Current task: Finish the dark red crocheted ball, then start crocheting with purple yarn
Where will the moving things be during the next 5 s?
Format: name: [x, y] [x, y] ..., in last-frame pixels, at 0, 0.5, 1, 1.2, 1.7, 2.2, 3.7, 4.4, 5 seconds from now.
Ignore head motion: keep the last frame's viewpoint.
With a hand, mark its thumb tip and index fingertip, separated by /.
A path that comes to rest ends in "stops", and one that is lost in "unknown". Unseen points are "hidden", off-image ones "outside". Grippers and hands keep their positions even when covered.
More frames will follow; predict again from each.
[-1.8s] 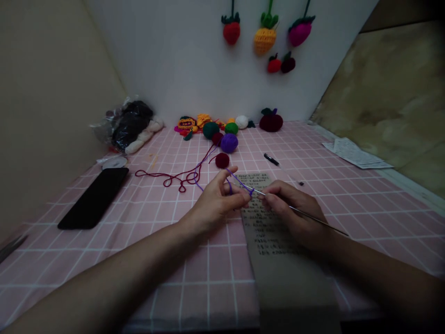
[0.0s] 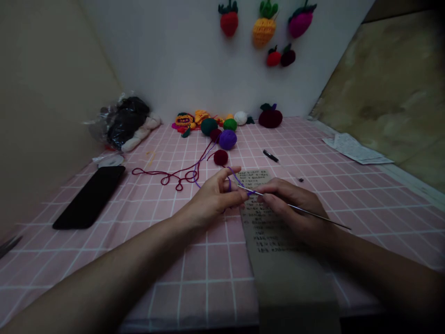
metal crochet hook: [294, 207] [300, 207] [305, 210] [307, 210] [306, 211] [304, 214] [279, 229] [285, 227] [291, 228]
purple yarn crochet piece: [249, 193] [248, 192] [246, 192] [245, 191] [245, 192] [244, 192] [251, 193] [242, 188] [241, 188]
left hand: [255, 195]/[243, 169] [251, 193]/[242, 169] [248, 191]/[242, 169] [248, 190]/[242, 171] [246, 190]/[241, 171] [243, 191]/[242, 170] [257, 195]/[242, 174] [245, 189]/[237, 170] [244, 190]/[238, 170]
right hand: [264, 197]/[251, 195] [269, 195]/[251, 195] [272, 196]/[253, 197] [275, 197]/[256, 199] [272, 197]/[254, 200] [270, 198]/[251, 199] [258, 204]/[254, 204] [263, 206]/[260, 210] [264, 206]/[261, 211]

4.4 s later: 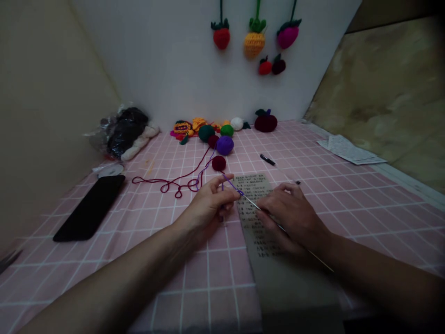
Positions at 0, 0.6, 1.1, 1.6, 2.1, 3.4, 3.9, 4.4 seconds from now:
metal crochet hook: [284, 230] [289, 231] [292, 234] [296, 230] [298, 214] [292, 219] [291, 218] [276, 238]
purple yarn crochet piece: [240, 193] [239, 194] [240, 194] [243, 197] [247, 200] [246, 200] [248, 199] [248, 203]
left hand: [243, 195]/[235, 175] [242, 195]/[236, 175] [240, 194]/[237, 176] [248, 199]/[243, 180] [251, 201]/[248, 183] [253, 207]/[246, 178] [253, 204]/[246, 178] [254, 207]/[242, 179]
right hand: [261, 211]/[258, 214] [263, 211]/[260, 215] [266, 213]/[263, 217] [265, 211]/[263, 219] [264, 200]/[265, 216] [261, 204]/[263, 217] [264, 203]/[262, 215] [255, 213]/[254, 215]

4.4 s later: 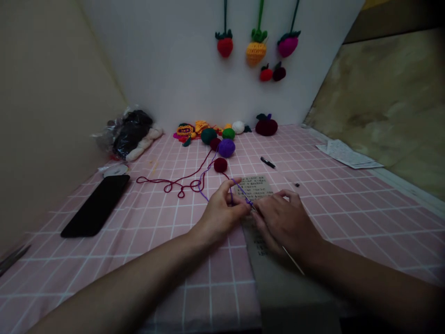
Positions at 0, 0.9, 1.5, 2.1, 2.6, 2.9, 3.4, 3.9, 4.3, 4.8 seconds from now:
metal crochet hook: [275, 238] [281, 237] [285, 229] [287, 228] [291, 228] [292, 228] [292, 225] [295, 224] stops
purple yarn crochet piece: [249, 203] [249, 203] [244, 197] [239, 194] [235, 198] [236, 199] [243, 202] [242, 198] stops
left hand: [255, 207]/[243, 180] [255, 207]/[241, 179] [250, 203]/[243, 180] [241, 200]/[241, 182] [236, 203]/[245, 185] [236, 205]/[247, 188] [245, 210]/[255, 194] [245, 205]/[249, 187] [243, 204]/[245, 184] [241, 203]/[245, 186]
right hand: [256, 213]/[255, 215] [258, 211]/[257, 218] [262, 210]/[258, 213] [263, 210]/[261, 214] [265, 215]/[263, 221] [267, 218]/[265, 224] [267, 213]/[259, 217] [269, 208]/[263, 215] stops

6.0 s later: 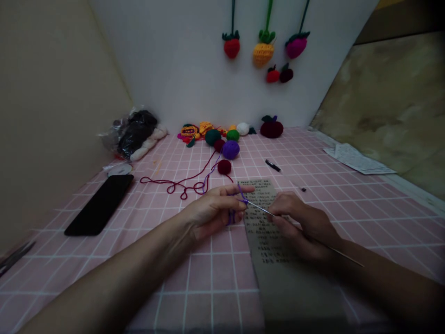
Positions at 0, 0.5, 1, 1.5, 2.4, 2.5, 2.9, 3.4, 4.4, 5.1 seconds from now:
metal crochet hook: [303, 232] [301, 231] [309, 229] [303, 226] [291, 226] [291, 225] [284, 228] [283, 222] [324, 204] [318, 209]
purple yarn crochet piece: [245, 202] [250, 207] [247, 203] [245, 201] [258, 208] [258, 208] [256, 211] [255, 209] [247, 199] [247, 200]
left hand: [247, 209]/[254, 188] [255, 216]/[263, 199] [250, 210]/[255, 190] [248, 206]/[251, 189] [255, 215]/[269, 194] [253, 214]/[269, 194] [252, 215]/[263, 195] [256, 213]/[260, 194] [249, 205]/[248, 186] [251, 208]/[249, 188]
right hand: [277, 220]/[271, 223] [274, 218]/[268, 221] [277, 213]/[273, 222] [273, 208]/[267, 215] [266, 215]/[265, 220] [266, 214]/[265, 217] [267, 220]/[268, 222] [262, 215]/[262, 218] [300, 185]/[284, 204] [299, 190]/[281, 206]

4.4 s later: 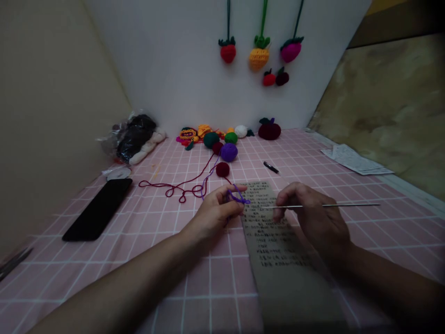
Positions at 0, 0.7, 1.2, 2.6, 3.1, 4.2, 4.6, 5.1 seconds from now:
metal crochet hook: [320, 206] [314, 211] [315, 212] [295, 224] [292, 220] [294, 226] [288, 221] [289, 218]
purple yarn crochet piece: [245, 201] [245, 203] [245, 204] [248, 208] [249, 209] [253, 211] [254, 210] [255, 206]
left hand: [247, 208]/[246, 189] [248, 210]/[247, 191] [249, 210]/[247, 190] [255, 218]/[252, 187] [254, 218]/[253, 188] [255, 203]/[252, 191] [256, 207]/[253, 190] [255, 203]/[250, 187]
right hand: [296, 187]/[281, 206] [295, 193]/[278, 208] [296, 194]/[279, 209] [265, 211]/[262, 213] [263, 209]/[265, 220] [262, 214]/[253, 213] [261, 211]/[253, 212] [263, 208]/[259, 211]

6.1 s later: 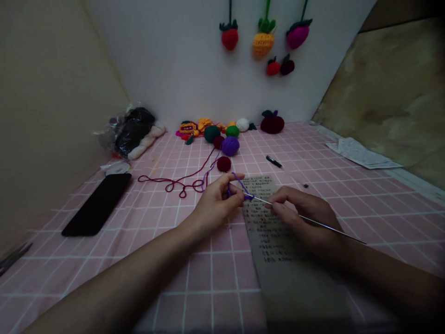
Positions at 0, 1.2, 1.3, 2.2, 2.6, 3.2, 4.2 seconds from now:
metal crochet hook: [307, 219] [307, 219] [307, 219] [293, 228] [284, 234] [291, 234] [303, 216]
left hand: [250, 194]/[247, 177] [242, 196]/[246, 179] [242, 196]/[246, 180] [246, 198]/[247, 180] [260, 201]/[247, 182] [250, 198]/[242, 179] [253, 200]/[249, 184]
right hand: [273, 204]/[273, 213] [275, 204]/[277, 215] [274, 204]/[277, 216] [267, 211]/[264, 216] [264, 212]/[259, 210] [270, 214]/[266, 216] [274, 203]/[276, 217]

